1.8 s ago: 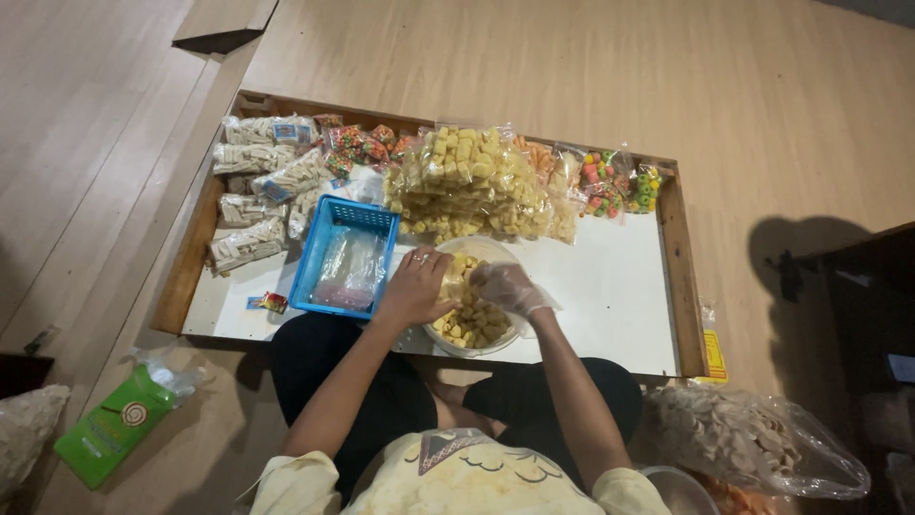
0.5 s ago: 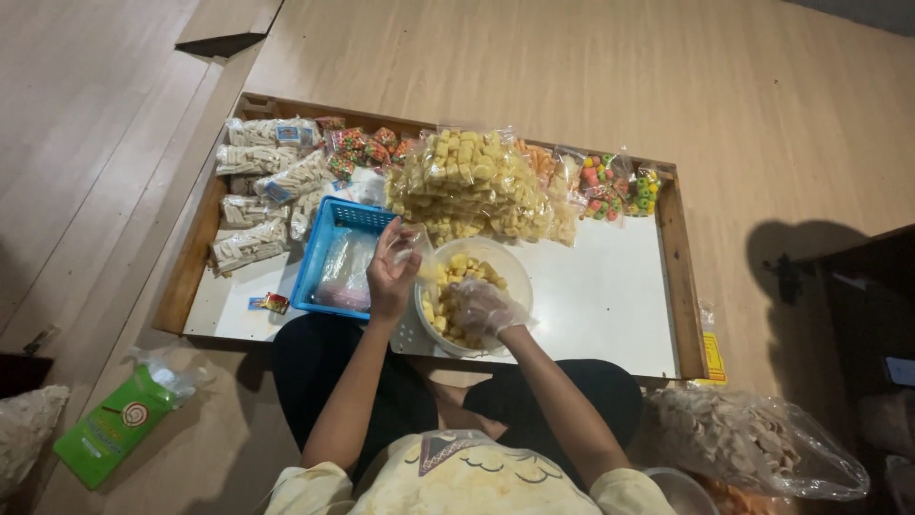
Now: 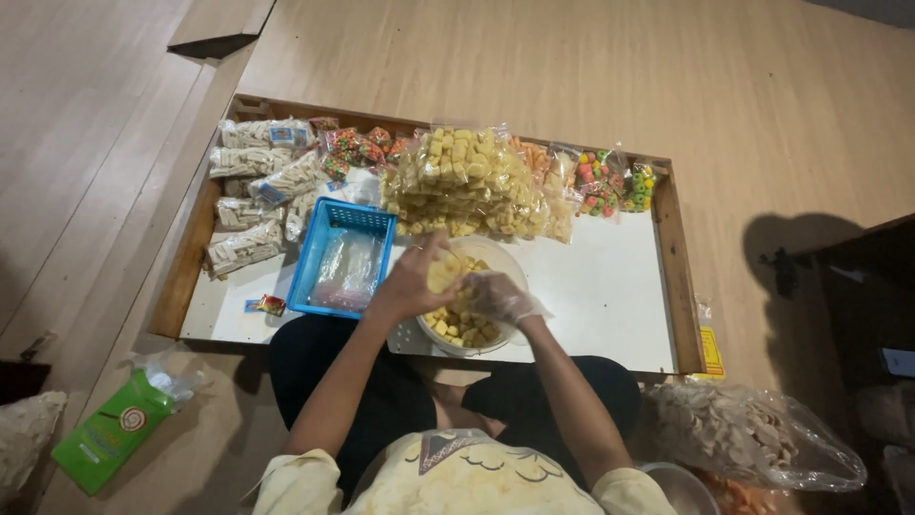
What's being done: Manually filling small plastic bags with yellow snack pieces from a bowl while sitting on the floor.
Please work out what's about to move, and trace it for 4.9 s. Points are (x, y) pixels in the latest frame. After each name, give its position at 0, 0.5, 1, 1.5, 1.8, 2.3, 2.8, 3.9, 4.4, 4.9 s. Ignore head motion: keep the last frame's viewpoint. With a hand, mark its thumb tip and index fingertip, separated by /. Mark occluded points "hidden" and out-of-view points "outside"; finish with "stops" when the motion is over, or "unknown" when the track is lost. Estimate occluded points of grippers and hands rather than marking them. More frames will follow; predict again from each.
small clear plastic snack bag: (443, 269) (478, 275) (485, 273) (431, 262) (420, 271) (425, 277) (453, 281) (499, 277) (479, 270) (412, 262)
left hand: (460, 290)/(449, 232) (481, 297)/(485, 238) (511, 285)/(492, 226) (452, 262)/(411, 208) (436, 284)/(423, 227) (442, 304)/(439, 242) (461, 306)/(458, 247) (513, 296)/(499, 232) (501, 284)/(474, 230) (432, 268)/(401, 209)
right hand: (461, 310)/(465, 289) (490, 274)/(492, 252) (493, 267)/(492, 245) (474, 272)/(468, 266) (432, 315)/(443, 302) (449, 299)/(455, 292) (478, 272)/(473, 260) (537, 233)/(522, 250) (557, 224)/(530, 244) (455, 307)/(462, 294)

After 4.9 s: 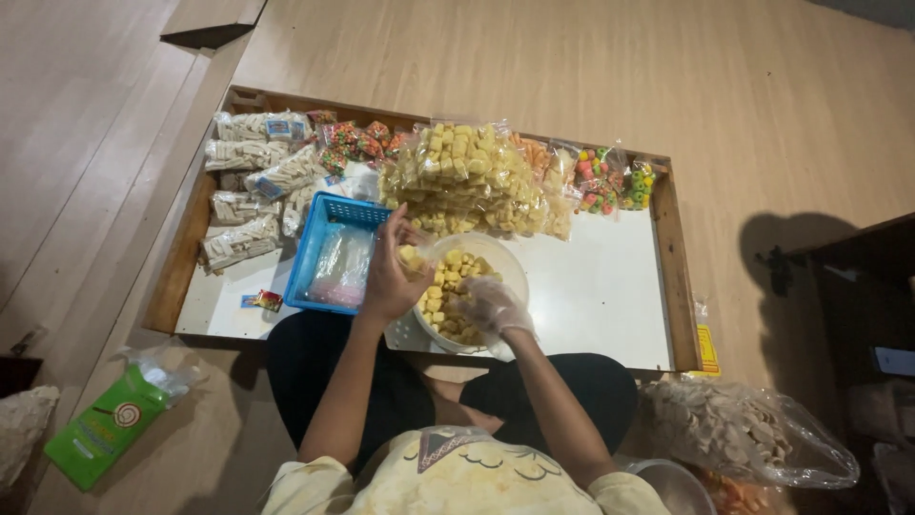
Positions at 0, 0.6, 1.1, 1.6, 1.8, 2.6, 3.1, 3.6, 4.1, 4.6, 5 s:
small clear plastic snack bag: (413, 259) (450, 274) (477, 282) (486, 278) (483, 278) (482, 293) stops
left hand: (433, 265)/(402, 205) (456, 296)/(454, 238) (486, 302)/(487, 240) (492, 297)/(484, 224) (484, 296)/(479, 226) (476, 330)/(475, 306) (492, 331)/(485, 299) (498, 322)/(487, 303) (498, 316)/(483, 306) (492, 301)/(487, 289) (496, 286)/(493, 272)
right hand: (455, 304)/(462, 291) (463, 318)/(469, 307) (482, 266)/(484, 259) (490, 282)/(484, 276) (486, 288)/(478, 275) (503, 283)/(497, 275) (509, 274)/(506, 267) (509, 277)/(504, 271) (505, 281)/(500, 275) stops

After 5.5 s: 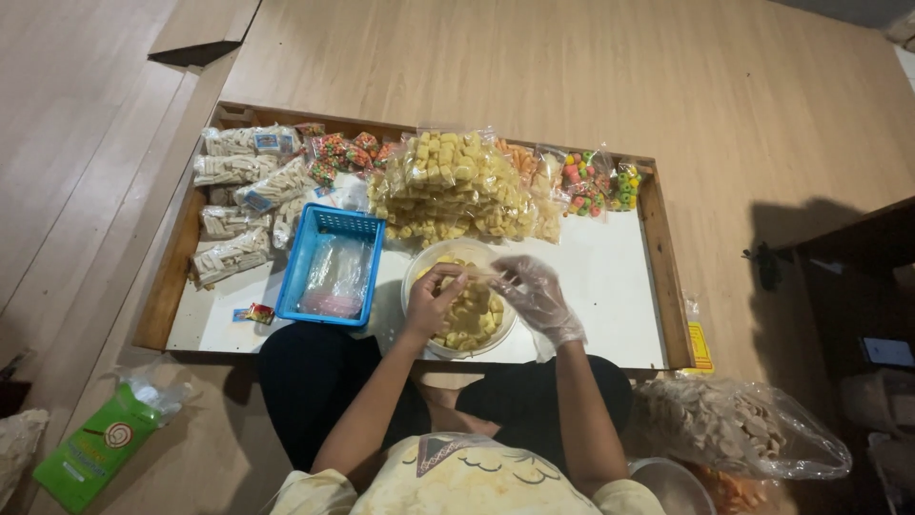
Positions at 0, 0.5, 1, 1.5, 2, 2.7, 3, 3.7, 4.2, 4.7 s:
small clear plastic snack bag: (470, 298) (468, 299) (469, 298) (470, 303) (468, 305) (469, 302) (459, 290) (450, 145) stops
left hand: (463, 276)/(464, 272) (460, 280)/(457, 273) (457, 276)/(459, 277) (460, 279)/(461, 283) (454, 280)/(452, 282) (457, 280)/(453, 281) (440, 262)/(436, 265) (326, 276)/(316, 264) (345, 282)/(336, 271) (354, 305)/(351, 287)
right hand: (486, 280)/(492, 265) (484, 279)/(486, 278) (489, 277)/(489, 276) (490, 276)/(490, 276) (488, 283)/(490, 279) (497, 286)/(495, 283) (480, 285)/(483, 277) (466, 150)/(477, 156) (476, 202)/(482, 197) (449, 277)/(454, 273)

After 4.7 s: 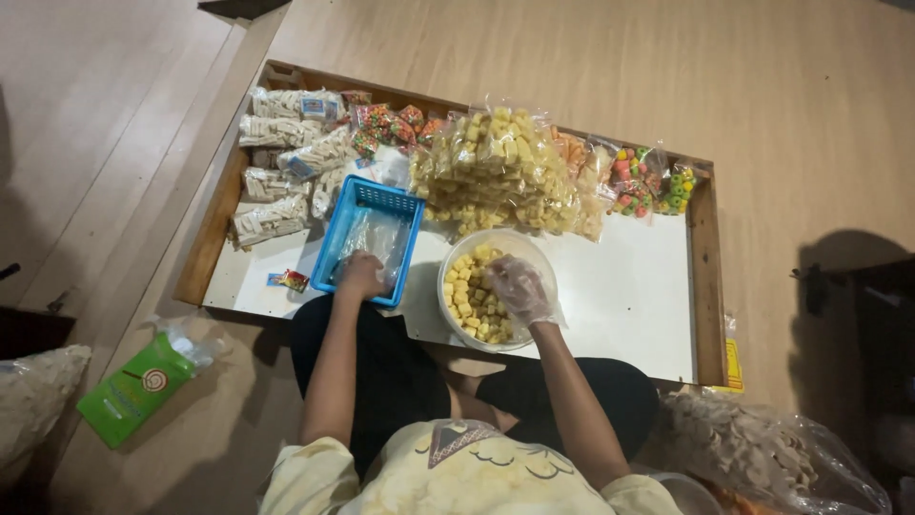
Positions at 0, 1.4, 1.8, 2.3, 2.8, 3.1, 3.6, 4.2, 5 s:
small clear plastic snack bag: (372, 239) (372, 239) (372, 239) (377, 243) (377, 245) (380, 244) (480, 257) (492, 267) (473, 258)
left hand: (385, 285)/(383, 267) (372, 263)/(376, 263) (378, 266)/(376, 267) (387, 283)/(388, 277) (368, 251)/(371, 252) (374, 244)/(367, 239) (489, 250)/(486, 249) (486, 253)/(484, 247) (443, 241)/(429, 218)
right hand: (486, 271)/(491, 267) (488, 276)/(488, 276) (490, 276)/(487, 274) (485, 276)/(483, 276) (488, 277)/(486, 279) (489, 277)/(489, 277) (493, 273)/(495, 257) (506, 263)/(510, 257) (501, 265)/(495, 243)

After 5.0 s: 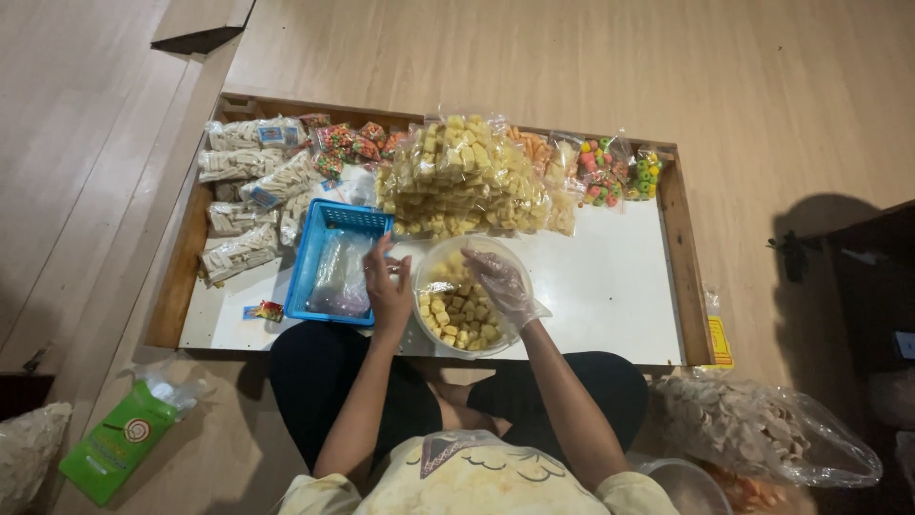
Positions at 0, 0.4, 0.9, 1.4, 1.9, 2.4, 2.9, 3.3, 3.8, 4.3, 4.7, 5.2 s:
small clear plastic snack bag: (440, 269) (433, 269) (449, 268) (456, 261) (444, 266) (441, 265) (443, 267) (463, 264) (490, 262) (469, 260) (432, 269) (427, 281)
left hand: (406, 257)/(388, 236) (401, 253)/(403, 239) (459, 308)/(463, 241) (461, 288)/(450, 241) (459, 285)/(452, 246) (458, 283)/(448, 244) (457, 284)/(449, 246) (466, 289)/(462, 250) (514, 284)/(492, 239) (498, 270)/(469, 237) (465, 292)/(438, 240) (469, 308)/(452, 261)
right hand: (468, 273)/(460, 251) (461, 291)/(465, 248) (460, 295)/(464, 253) (486, 250)/(488, 243) (472, 289)/(474, 281) (466, 290)/(475, 289) (472, 292)/(475, 283) (485, 274)/(487, 264) (493, 271)/(505, 260) (499, 245)/(495, 237) (477, 315)/(483, 303) (482, 309)/(490, 305)

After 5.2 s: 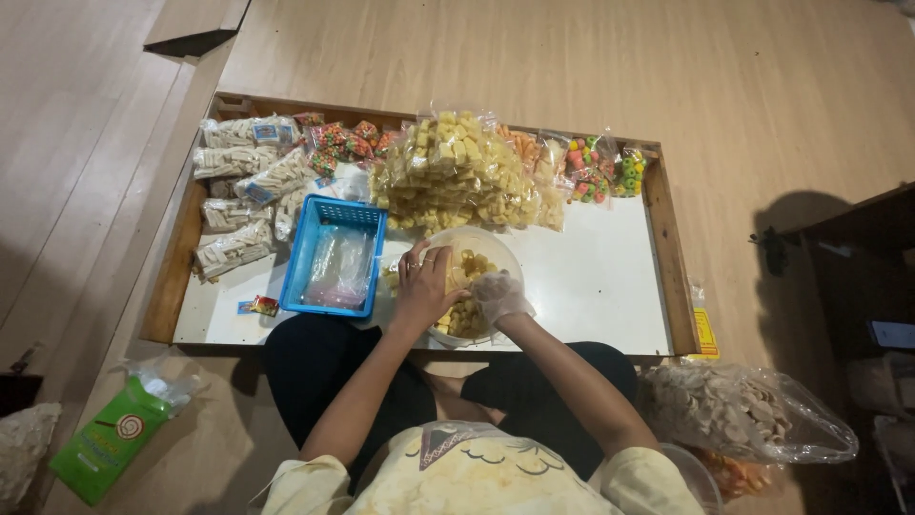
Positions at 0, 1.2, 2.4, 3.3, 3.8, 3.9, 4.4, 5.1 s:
small clear plastic snack bag: (423, 270) (475, 257) (425, 256) (418, 267) (420, 266) (425, 266) (483, 259) (468, 255)
left hand: (465, 296)/(448, 250) (496, 278)/(481, 237) (449, 272)/(429, 231) (453, 290)/(443, 250) (449, 289)/(445, 251) (457, 286)/(450, 249) (505, 280)/(485, 239) (497, 270)/(469, 232)
right hand: (477, 301)/(484, 297) (486, 253)/(488, 245) (464, 288)/(462, 277) (461, 288)/(465, 279) (461, 284)/(462, 271) (478, 281)/(471, 265) (486, 249)/(492, 241) (506, 226)/(507, 223)

